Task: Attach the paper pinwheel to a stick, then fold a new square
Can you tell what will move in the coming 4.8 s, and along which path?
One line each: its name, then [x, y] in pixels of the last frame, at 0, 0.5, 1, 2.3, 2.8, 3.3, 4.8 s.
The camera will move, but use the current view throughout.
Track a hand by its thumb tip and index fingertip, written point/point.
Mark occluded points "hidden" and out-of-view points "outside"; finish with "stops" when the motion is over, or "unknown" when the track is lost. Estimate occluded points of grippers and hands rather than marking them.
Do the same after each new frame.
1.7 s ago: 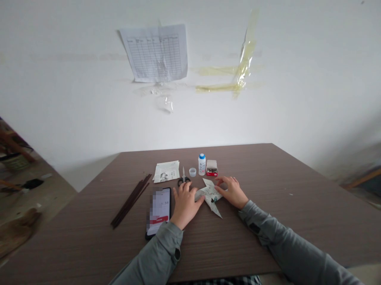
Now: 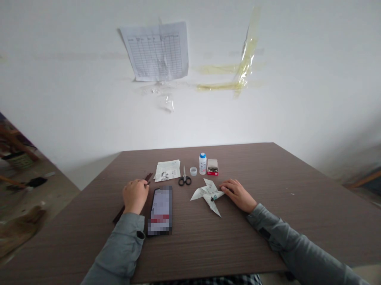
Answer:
folded paper pinwheel: [209, 195] [209, 195] [209, 195] [209, 195] [209, 195] [212, 194] [216, 191]
thin dark brown stick: hidden hidden hidden [179, 204] [183, 205] [182, 203] [192, 199]
left hand: [144, 186]/[147, 184] [142, 187]/[144, 189] [143, 189]/[147, 190] [191, 190]/[193, 194] [184, 199]/[187, 196] [190, 197]/[190, 193] [189, 198]/[192, 195]

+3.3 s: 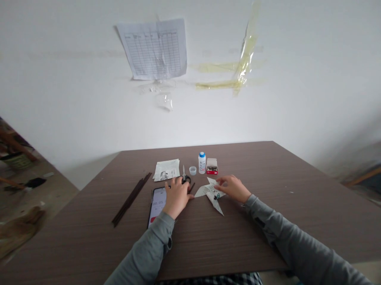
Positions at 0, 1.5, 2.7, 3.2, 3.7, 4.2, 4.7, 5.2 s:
folded paper pinwheel: [211, 193] [216, 190] hidden [216, 185] [217, 186] [219, 182] stops
thin dark brown stick: [182, 202] [191, 198] [189, 188] [190, 185] [196, 186] [200, 185] stops
left hand: [190, 196]/[189, 192] [188, 197]/[191, 194] [186, 190]/[191, 191] [187, 185]/[193, 185] [192, 187]/[198, 188] stops

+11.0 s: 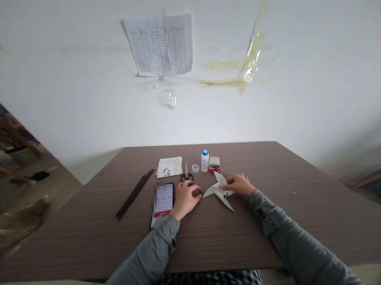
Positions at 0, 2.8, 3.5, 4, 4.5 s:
folded paper pinwheel: [221, 191] [225, 169] [230, 167] [224, 163] [224, 163]
thin dark brown stick: [206, 194] [220, 188] [223, 186] stops
left hand: [198, 196]/[201, 193] [214, 197]/[216, 200] [215, 200]/[218, 203] [214, 198]/[218, 202] [218, 201]/[220, 204]
right hand: [217, 189]/[224, 188] [218, 176]/[221, 181] [221, 172]/[225, 178] unknown

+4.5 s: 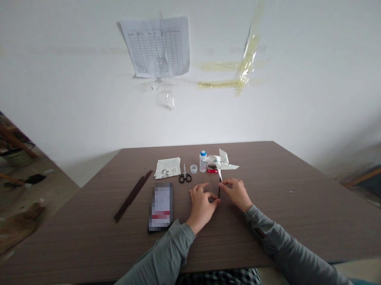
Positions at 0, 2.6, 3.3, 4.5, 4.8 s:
folded paper pinwheel: [221, 163] [262, 160] stops
thin dark brown stick: [220, 185] hidden [276, 177] stops
left hand: [215, 201]/[218, 204] [211, 205]/[212, 195] [211, 205]/[213, 194] [176, 175]/[178, 172] [174, 176]/[174, 171]

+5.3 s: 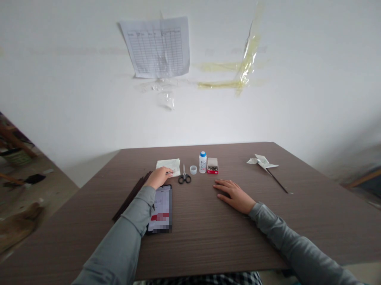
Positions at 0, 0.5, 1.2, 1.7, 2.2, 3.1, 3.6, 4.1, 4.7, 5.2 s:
paper square with black print: [168, 168] [167, 166] [169, 171] [170, 164] [174, 170] [189, 190] [199, 193] [209, 195] stops
left hand: [171, 174]/[173, 175] [168, 168]/[171, 170] [170, 179]/[172, 182] [169, 167]/[172, 169] [173, 175]/[176, 179] [191, 203]/[194, 208] [198, 203]/[202, 194] [203, 205]/[209, 194] [195, 202]/[196, 189] [199, 201]/[205, 192]

